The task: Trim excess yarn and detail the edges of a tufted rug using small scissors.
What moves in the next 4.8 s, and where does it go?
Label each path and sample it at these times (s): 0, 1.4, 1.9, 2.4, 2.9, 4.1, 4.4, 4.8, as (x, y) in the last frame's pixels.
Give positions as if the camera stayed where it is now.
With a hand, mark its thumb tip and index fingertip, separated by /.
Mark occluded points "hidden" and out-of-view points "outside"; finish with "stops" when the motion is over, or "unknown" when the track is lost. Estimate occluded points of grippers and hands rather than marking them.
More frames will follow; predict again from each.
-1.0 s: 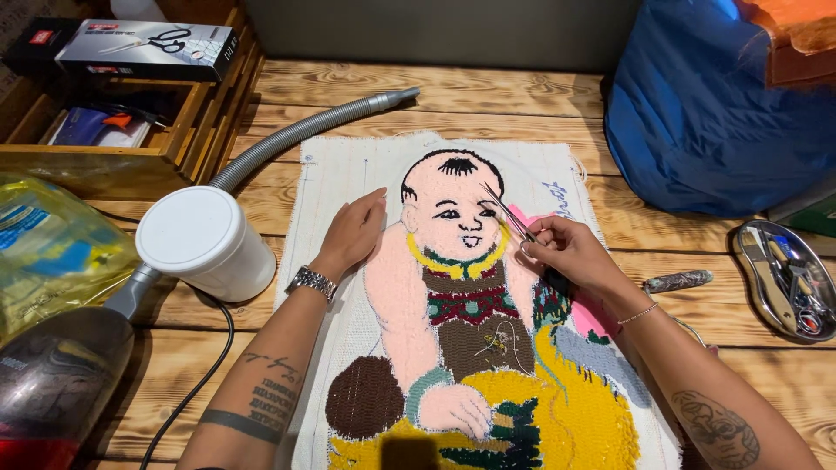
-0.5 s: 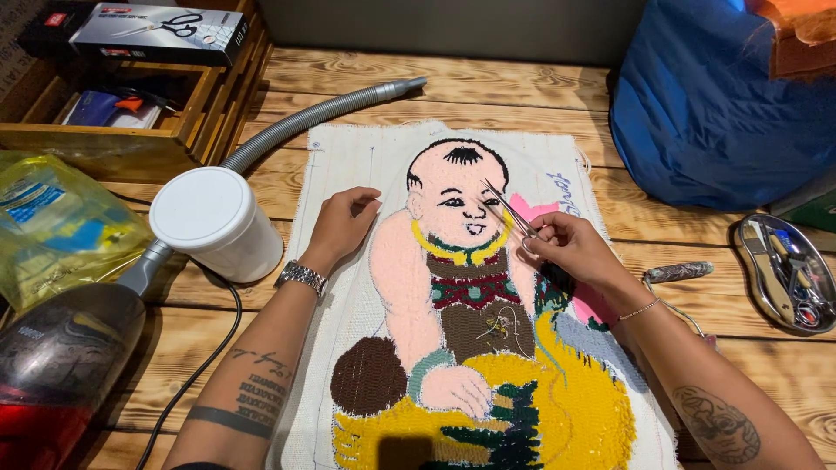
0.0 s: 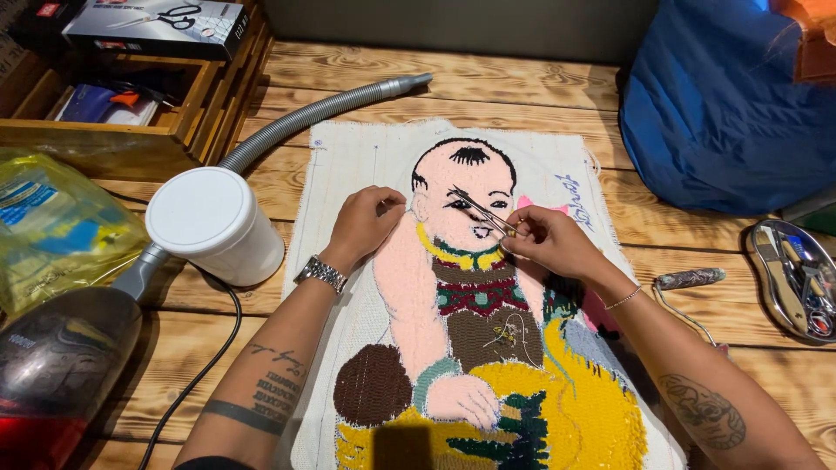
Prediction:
small silver scissors: (489, 215) (481, 173) (477, 175) (475, 177) (474, 178) (477, 177) (480, 178) (484, 179)
left hand: (402, 209)/(400, 204) (434, 152)/(441, 151) (434, 151)/(440, 150) (433, 150)/(440, 151) (434, 152)/(439, 151) (434, 150)/(438, 151) (440, 153)/(436, 152) (434, 145)/(432, 150)
right hand: (506, 245)/(507, 231) (493, 192)/(499, 184) (488, 191)/(493, 188) (486, 191)/(490, 190) (480, 199)/(492, 194) (481, 198)/(496, 192) (483, 202)/(499, 193) (489, 202)/(504, 194)

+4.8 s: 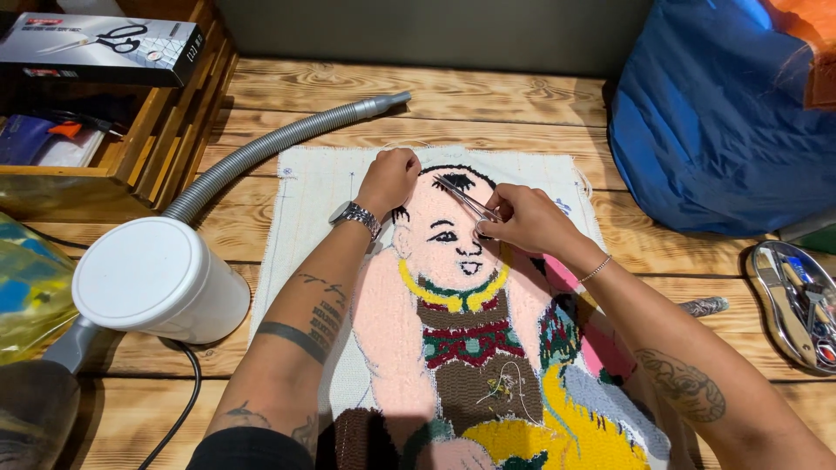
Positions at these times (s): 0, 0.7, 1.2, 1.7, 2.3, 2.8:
right hand: (479, 231)/(496, 220) (471, 223)/(481, 217) stops

